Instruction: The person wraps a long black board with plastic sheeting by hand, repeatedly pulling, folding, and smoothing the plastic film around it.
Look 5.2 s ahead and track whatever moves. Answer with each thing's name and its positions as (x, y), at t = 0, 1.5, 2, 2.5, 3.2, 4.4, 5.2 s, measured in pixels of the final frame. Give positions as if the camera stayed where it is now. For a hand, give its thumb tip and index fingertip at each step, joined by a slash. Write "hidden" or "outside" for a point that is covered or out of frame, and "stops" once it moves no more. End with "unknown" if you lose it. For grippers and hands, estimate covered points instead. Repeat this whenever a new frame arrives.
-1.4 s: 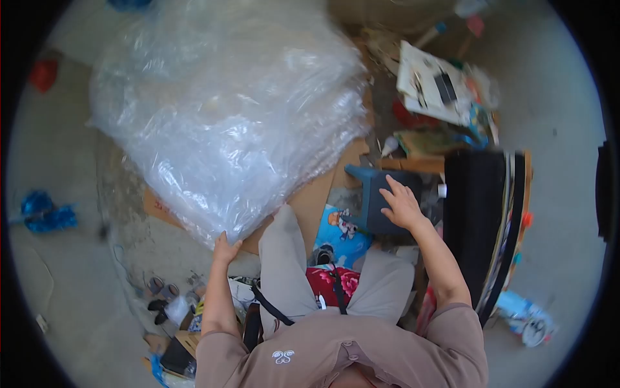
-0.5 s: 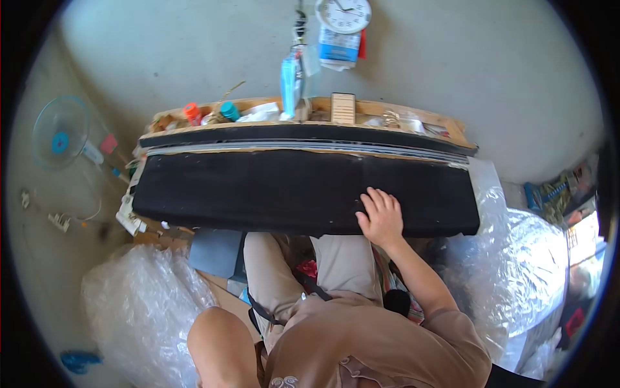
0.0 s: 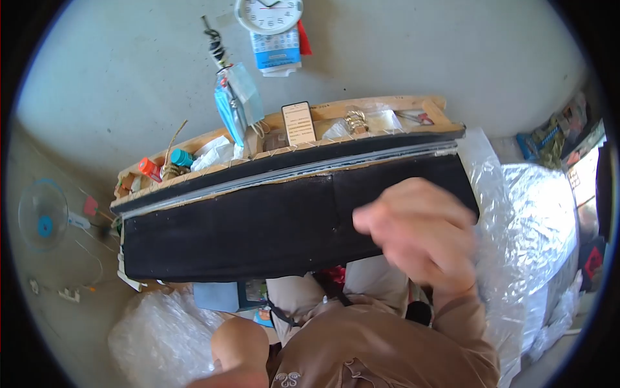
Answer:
long clear plastic sheet: (492, 242) (492, 242) (492, 242) (492, 242) (524, 241) (480, 210) (403, 234)

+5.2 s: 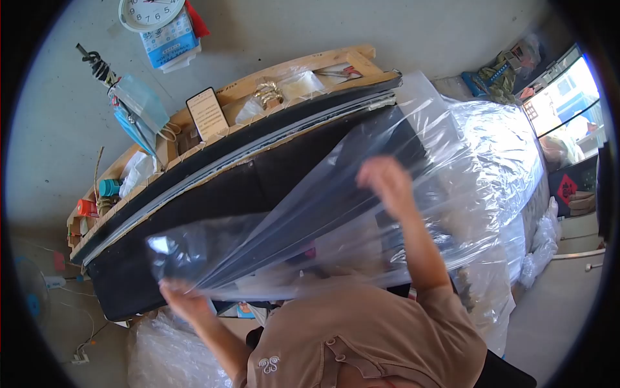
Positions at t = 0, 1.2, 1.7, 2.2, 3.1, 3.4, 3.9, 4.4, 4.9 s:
long clear plastic sheet: (339, 223) (178, 267) (389, 268) (516, 234) (449, 217) (428, 213) (417, 225) (415, 247) (335, 244)
left hand: (162, 284)/(169, 285) (132, 276)/(129, 276) unknown
right hand: (366, 183)/(364, 172) (367, 133)/(375, 115) unknown

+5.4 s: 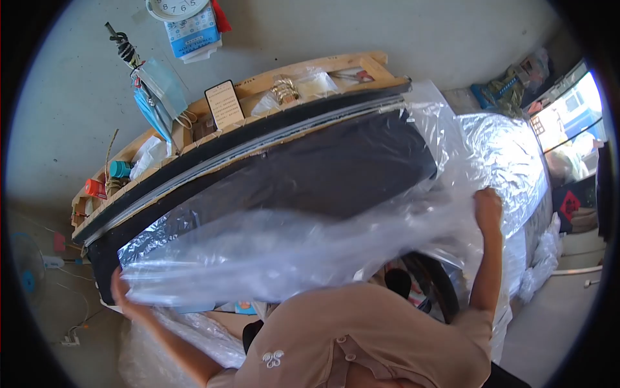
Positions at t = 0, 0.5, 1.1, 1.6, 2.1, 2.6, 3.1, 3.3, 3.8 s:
long clear plastic sheet: (310, 242) (302, 204) (249, 235) (238, 246) (241, 244) (245, 242) (267, 225) (304, 218) (301, 207)
left hand: (120, 280)/(118, 266) (131, 273)/(128, 265) (130, 284)/(131, 284) (131, 290)/(120, 288) (139, 269)/(129, 266) (156, 261)/(139, 259) (123, 257)/(122, 255) (116, 264)/(114, 265) (115, 263)/(113, 260)
right hand: (482, 193)/(482, 191) (422, 124)/(427, 103) (383, 142)/(388, 123) (413, 140)/(419, 126) (384, 140)/(389, 122) (399, 141)/(408, 127) (384, 158)/(388, 141) (391, 154)/(400, 140) (407, 143)/(410, 135)

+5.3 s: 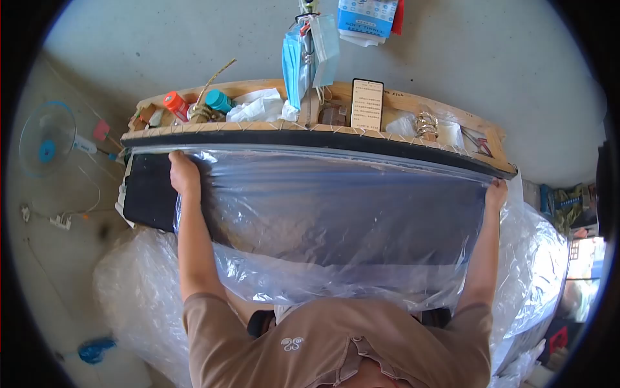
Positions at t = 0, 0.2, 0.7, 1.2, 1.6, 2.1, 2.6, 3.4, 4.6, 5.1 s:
long clear plastic sheet: (339, 223) (341, 213) (371, 220) (374, 249) (385, 274) (339, 262) (411, 261) (421, 249) (383, 247) (331, 217)
left hand: (180, 157)/(175, 157) (182, 147)/(174, 148) (184, 156)/(176, 153) (197, 216)/(192, 223) (384, 235)/(385, 231) (185, 199)/(183, 198) (165, 195)/(163, 197) (164, 195)/(161, 194) (136, 233)/(138, 224) (177, 147)/(170, 150)
right hand: (494, 180)/(496, 182) (501, 181)/(502, 184) (507, 182)/(511, 183) (460, 203)/(458, 206) (422, 234)/(427, 221) (397, 275)/(404, 270) (554, 225)/(557, 222) (544, 209)/(548, 209) (487, 198)/(490, 192) (497, 180)/(498, 182)

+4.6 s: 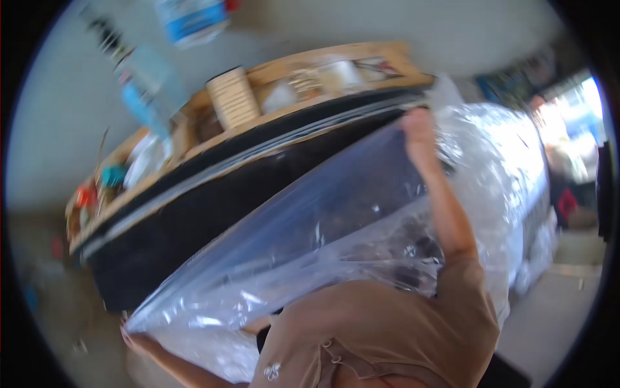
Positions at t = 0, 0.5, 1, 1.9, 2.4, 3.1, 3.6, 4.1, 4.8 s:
long clear plastic sheet: (315, 233) (253, 228) (273, 219) (277, 263) (302, 245) (314, 231) (317, 250) (255, 261) (267, 221)
left hand: (124, 326)/(121, 318) (106, 237)/(103, 242) (101, 258)/(99, 259) (317, 203)/(314, 199) (125, 282)/(126, 285) (126, 298)/(124, 295) (138, 346)/(136, 345) (115, 287)/(116, 286) (109, 236)/(104, 238)
right hand: (411, 122)/(412, 114) (420, 95)/(423, 96) (416, 98)/(428, 92) (357, 176)/(358, 160) (369, 197)/(372, 175) (374, 156)/(385, 131) (364, 148)/(364, 140) (404, 106)/(405, 101) (418, 90)/(421, 96)

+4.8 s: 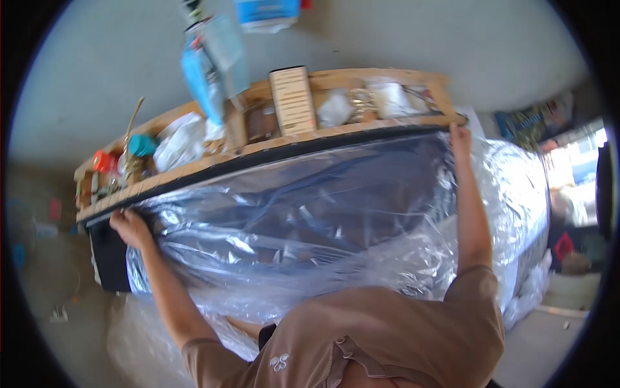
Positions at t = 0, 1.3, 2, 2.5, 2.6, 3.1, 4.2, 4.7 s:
long clear plastic sheet: (310, 223) (393, 256) (358, 249) (337, 245) (310, 250) (249, 273) (362, 230) (364, 233)
left hand: (124, 210)/(118, 212) (305, 209)/(313, 207) (121, 259)/(125, 263) (119, 257)/(114, 252) (121, 260)/(116, 254) (118, 261)/(119, 263) stops
right hand: (454, 125)/(455, 131) (437, 218)/(445, 213) (441, 196)/(453, 180) (451, 172)/(459, 171) (449, 156)/(449, 157) (272, 293)/(247, 293) (494, 203)/(492, 203) (470, 200)/(482, 185)

